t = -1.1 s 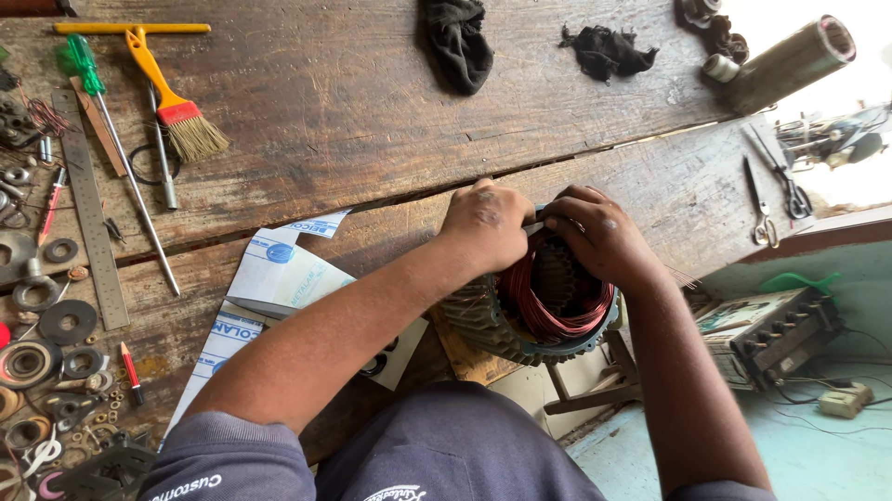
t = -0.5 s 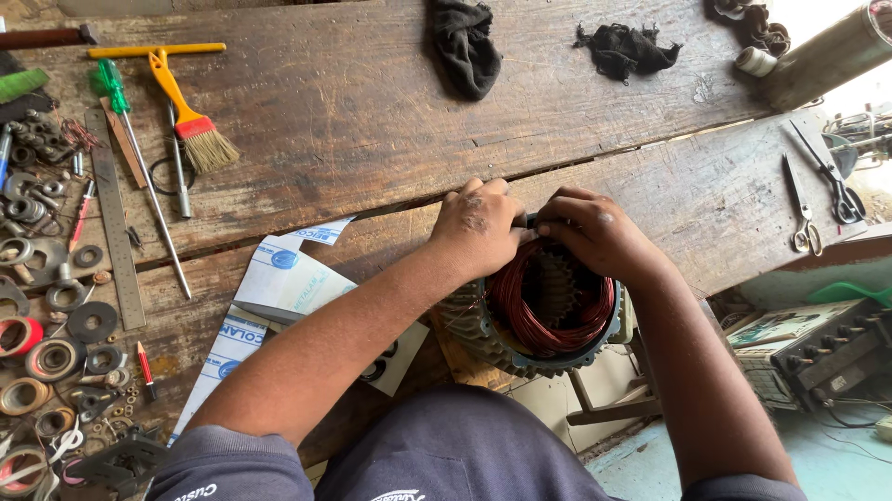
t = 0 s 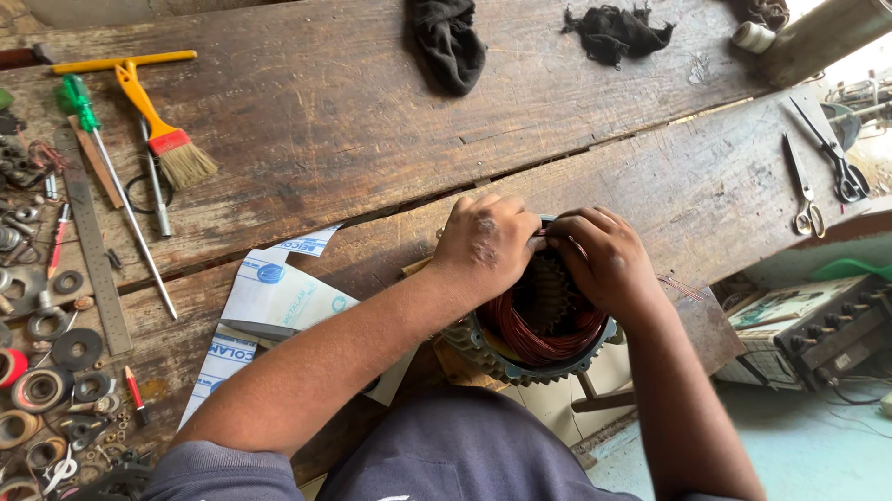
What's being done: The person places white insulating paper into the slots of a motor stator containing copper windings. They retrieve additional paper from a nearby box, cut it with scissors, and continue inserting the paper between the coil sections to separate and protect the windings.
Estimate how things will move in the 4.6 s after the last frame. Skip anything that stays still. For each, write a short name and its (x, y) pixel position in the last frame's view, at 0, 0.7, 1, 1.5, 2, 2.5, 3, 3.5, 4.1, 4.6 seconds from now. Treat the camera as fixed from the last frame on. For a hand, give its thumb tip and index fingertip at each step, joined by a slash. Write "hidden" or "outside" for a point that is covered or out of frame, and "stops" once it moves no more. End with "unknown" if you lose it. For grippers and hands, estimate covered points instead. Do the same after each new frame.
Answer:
white insulating paper strip with blue print: hidden hidden hidden hidden (555, 250) (618, 255) (612, 249) (604, 265) (603, 277) (585, 292)
left hand: (533, 238)/(525, 235) (529, 227)/(524, 223) (535, 229)/(521, 213) (514, 230)/(509, 220) (547, 230)/(535, 224) (600, 279)/(584, 266) (565, 295)/(546, 278) (563, 236)/(570, 226) (556, 244)/(562, 217) (477, 216)/(482, 197)
right hand: (556, 243)/(554, 230) (563, 240)/(563, 229) (598, 243)/(593, 226) (624, 321)/(628, 310) (620, 332)/(630, 314) (623, 318)/(659, 255) (642, 269)/(641, 250) (623, 288)/(620, 258) (614, 284)/(609, 256) (604, 269)/(606, 262)

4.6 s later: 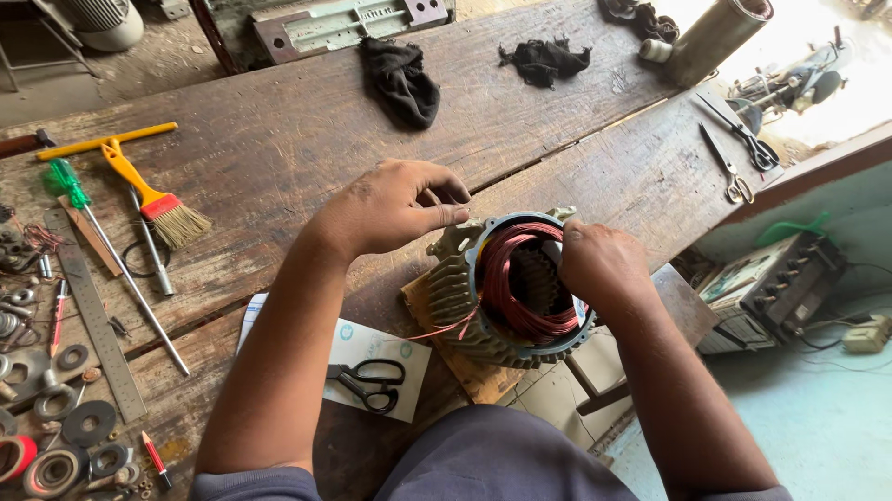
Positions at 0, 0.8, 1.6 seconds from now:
left hand: (465, 216)/(464, 202) (532, 243)/(522, 227) (542, 235)/(541, 237)

